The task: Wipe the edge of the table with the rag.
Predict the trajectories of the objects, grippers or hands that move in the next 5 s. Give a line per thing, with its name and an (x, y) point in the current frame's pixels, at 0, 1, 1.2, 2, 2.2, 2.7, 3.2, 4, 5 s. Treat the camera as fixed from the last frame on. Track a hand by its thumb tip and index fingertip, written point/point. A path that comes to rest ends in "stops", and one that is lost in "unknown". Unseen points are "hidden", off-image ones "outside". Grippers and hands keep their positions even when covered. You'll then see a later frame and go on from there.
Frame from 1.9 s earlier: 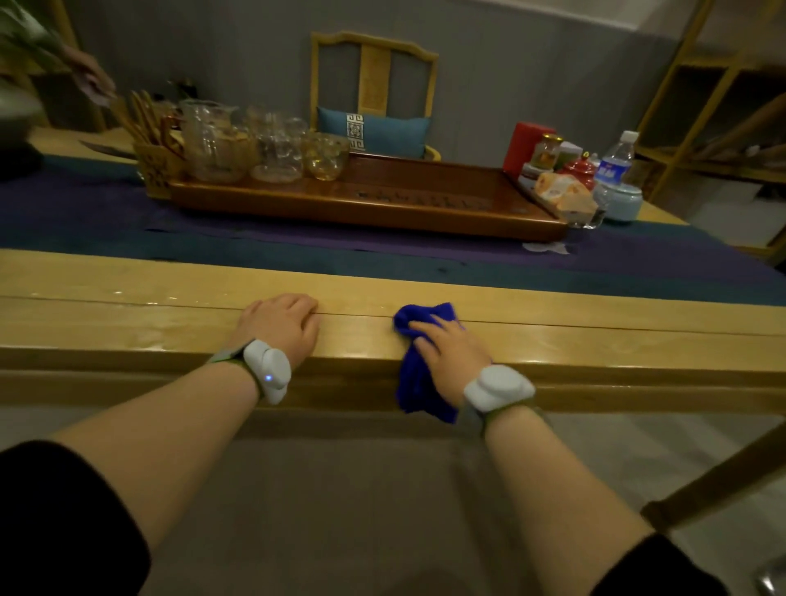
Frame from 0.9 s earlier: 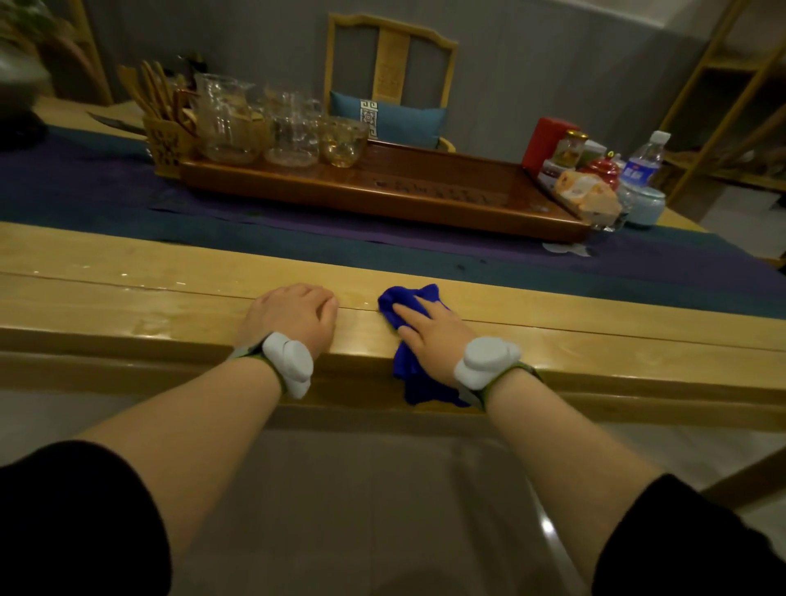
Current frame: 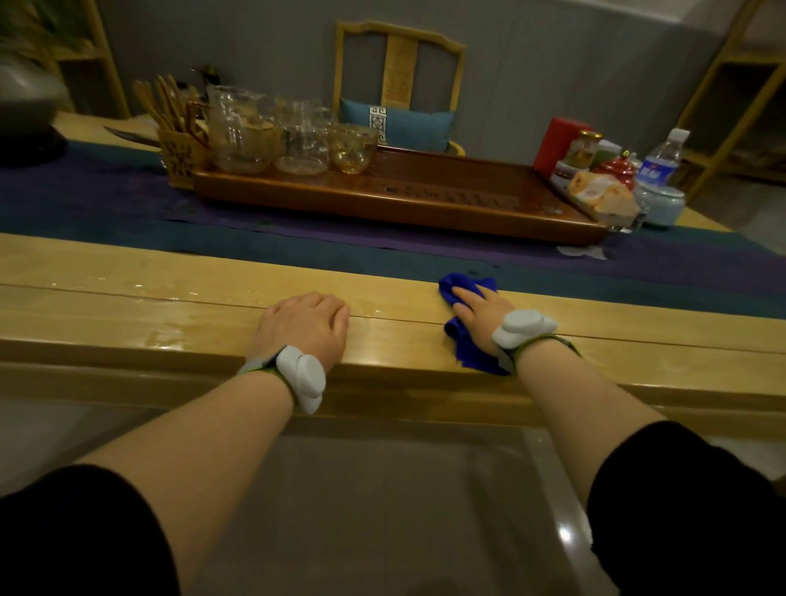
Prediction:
blue rag: (473, 320) (438, 358) (489, 349) (450, 340) (414, 356) (431, 352) (477, 322) (378, 315) (465, 342)
left hand: (345, 306)/(343, 303) (341, 308)/(339, 305) (341, 307)/(339, 304) (341, 308)/(340, 309) (342, 306)/(342, 301) (308, 315)/(313, 296) (308, 315)/(312, 295) (310, 314)/(312, 295) (306, 320)/(310, 296)
right hand: (462, 309)/(462, 284) (416, 351)/(410, 323) (467, 326)/(473, 309) (427, 331)/(436, 305) (390, 364)/(383, 328) (400, 352)/(401, 322) (451, 313)/(470, 294) (361, 311)/(362, 287) (451, 332)/(454, 310)

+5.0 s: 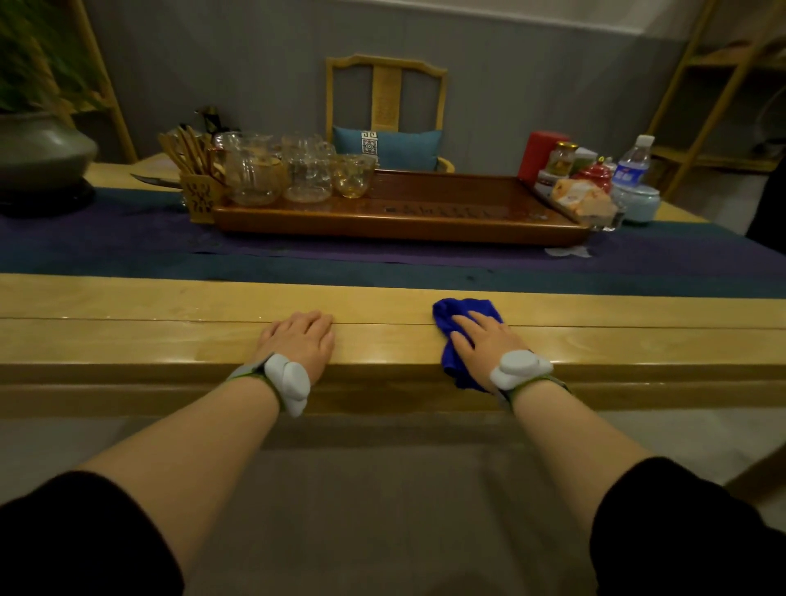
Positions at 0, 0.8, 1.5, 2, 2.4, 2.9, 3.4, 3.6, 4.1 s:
blue rag: (468, 339) (479, 363) (419, 373) (453, 392) (382, 401) (387, 396) (435, 383) (392, 373) (419, 351)
left hand: (328, 330)/(328, 309) (307, 359)/(307, 323) stops
right hand: (455, 331)/(456, 312) (453, 359)/(464, 334) (369, 384)/(415, 351) (426, 394)/(471, 372) (349, 400)/(398, 381) (351, 398)/(401, 377) (394, 386)/(444, 361) (351, 393)/(381, 353) (374, 341)/(387, 317)

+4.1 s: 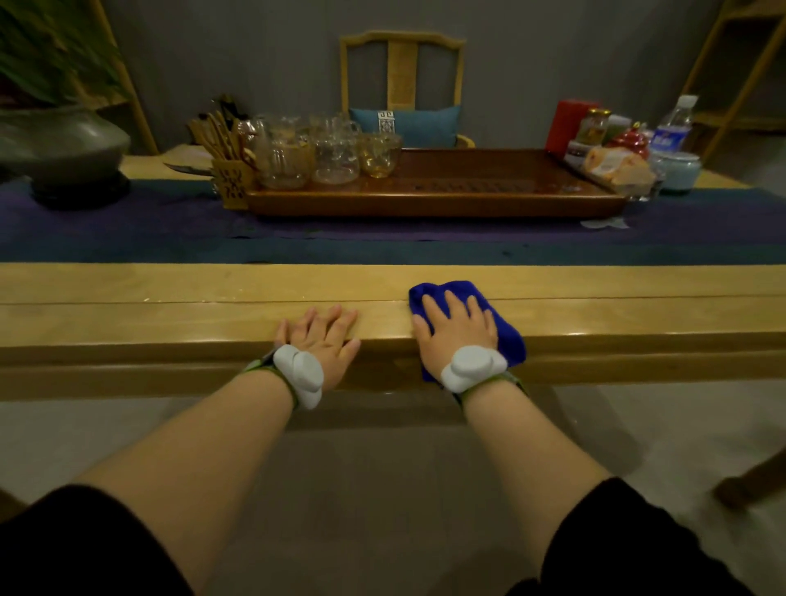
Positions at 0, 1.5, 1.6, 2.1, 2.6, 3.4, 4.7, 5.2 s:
blue rag: (463, 324) (393, 328) (421, 315) (382, 320) (354, 301) (363, 323) (392, 336) (404, 346)
left hand: (354, 335)/(352, 303) (283, 324)/(267, 298) (284, 323)/(268, 297) (285, 323)/(270, 295) (286, 323)/(269, 295) (281, 321)/(267, 295) (262, 327)/(258, 297) (220, 362)/(213, 320)
right hand: (418, 316)/(428, 292) (374, 315)/(360, 299) (406, 296)/(398, 281) (362, 313)/(348, 296) (334, 299)/(326, 278) (333, 332)/(323, 304) (411, 381)/(347, 341) (432, 381)/(372, 359)

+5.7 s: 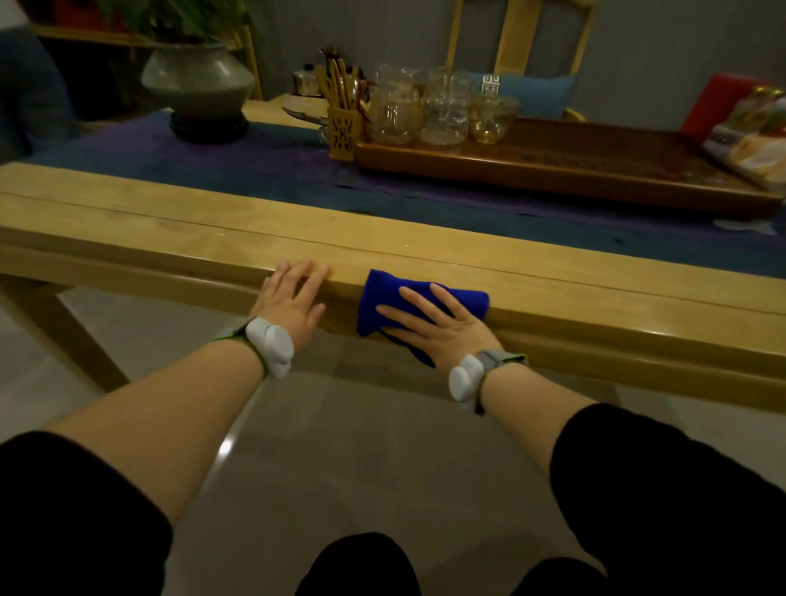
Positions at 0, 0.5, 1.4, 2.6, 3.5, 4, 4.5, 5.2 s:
blue rag: (420, 311) (422, 318) (421, 287) (434, 295) (443, 286) (451, 269) (505, 268) (489, 271)
left hand: (319, 300)/(323, 258) (317, 301)/(324, 260) (319, 294)/(324, 257) (332, 294)/(327, 258) (323, 275)/(327, 258) (323, 273)/(326, 259) (322, 296)/(325, 272) (324, 302)/(328, 281)
right hand: (440, 337)/(386, 317) (438, 347)/(383, 331) (386, 278)/(390, 256) (400, 295)/(394, 267) (411, 284)/(401, 261) (415, 271)/(406, 249) (471, 273)/(467, 254) (438, 281)/(457, 256)

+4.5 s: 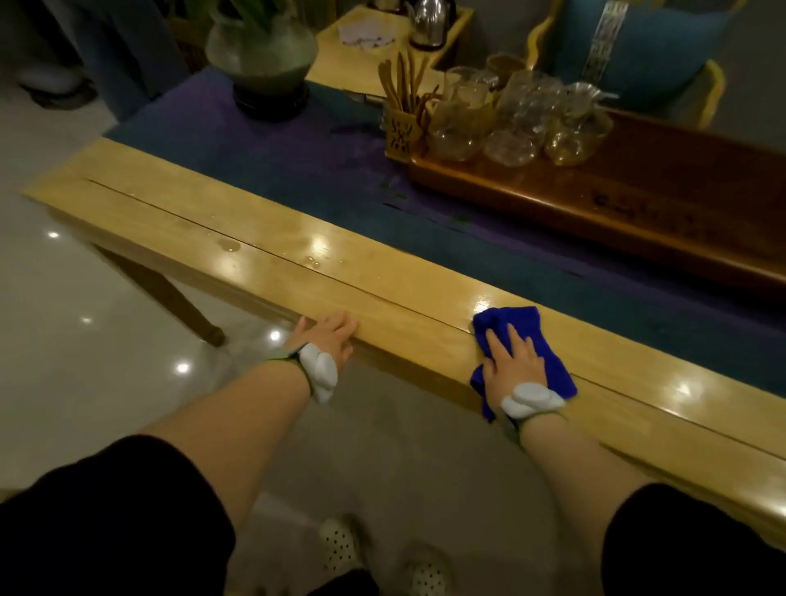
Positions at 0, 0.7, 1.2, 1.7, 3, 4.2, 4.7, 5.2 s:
blue rag: (519, 356) (502, 358) (504, 333) (436, 305) (410, 323) (398, 284) (374, 311) (389, 332)
left hand: (348, 346)/(355, 316) (348, 352)/(357, 322) (344, 321)/(356, 308) (329, 296)/(343, 273) (295, 311)/(333, 269) stops
right hand: (485, 355)/(490, 326) (451, 357)/(479, 327) (464, 334)/(473, 308) (412, 315)/(407, 285) (376, 323)/(394, 300) (366, 288)/(375, 263) (336, 312)/(354, 291) (361, 323)/(390, 315)

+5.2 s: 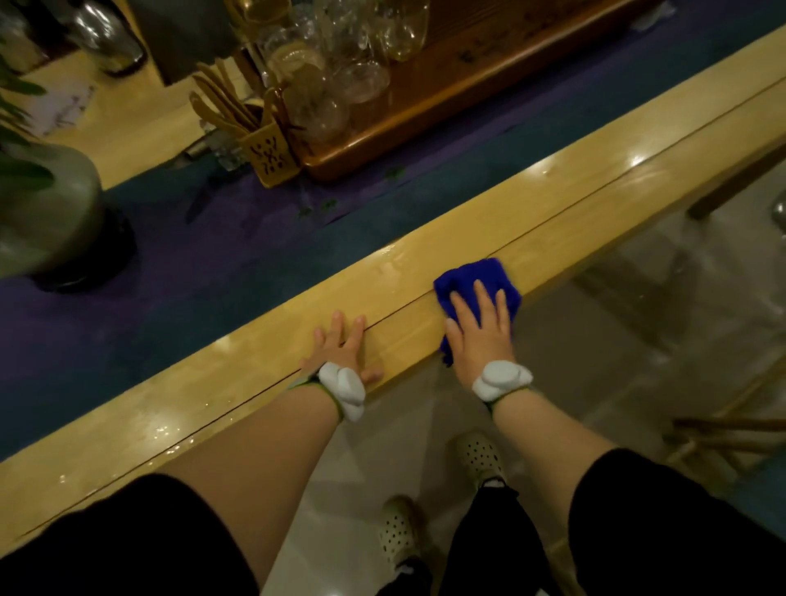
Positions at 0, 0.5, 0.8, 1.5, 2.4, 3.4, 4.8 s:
blue rag: (475, 300) (477, 307) (425, 350) (443, 351) (452, 344) (470, 340) (443, 316)
left hand: (379, 372)/(360, 314) (369, 368)/(361, 313) (363, 368)/(361, 315) (360, 370)/(363, 314) (357, 372)/(356, 320) (354, 367)/(352, 328) (352, 371)/(343, 336)
right hand: (450, 320)/(455, 290) (457, 312)/(475, 282) (403, 349)/(447, 325) (441, 336)/(477, 333) (459, 322)/(484, 324) (460, 334)/(498, 316) (404, 321)/(399, 291)

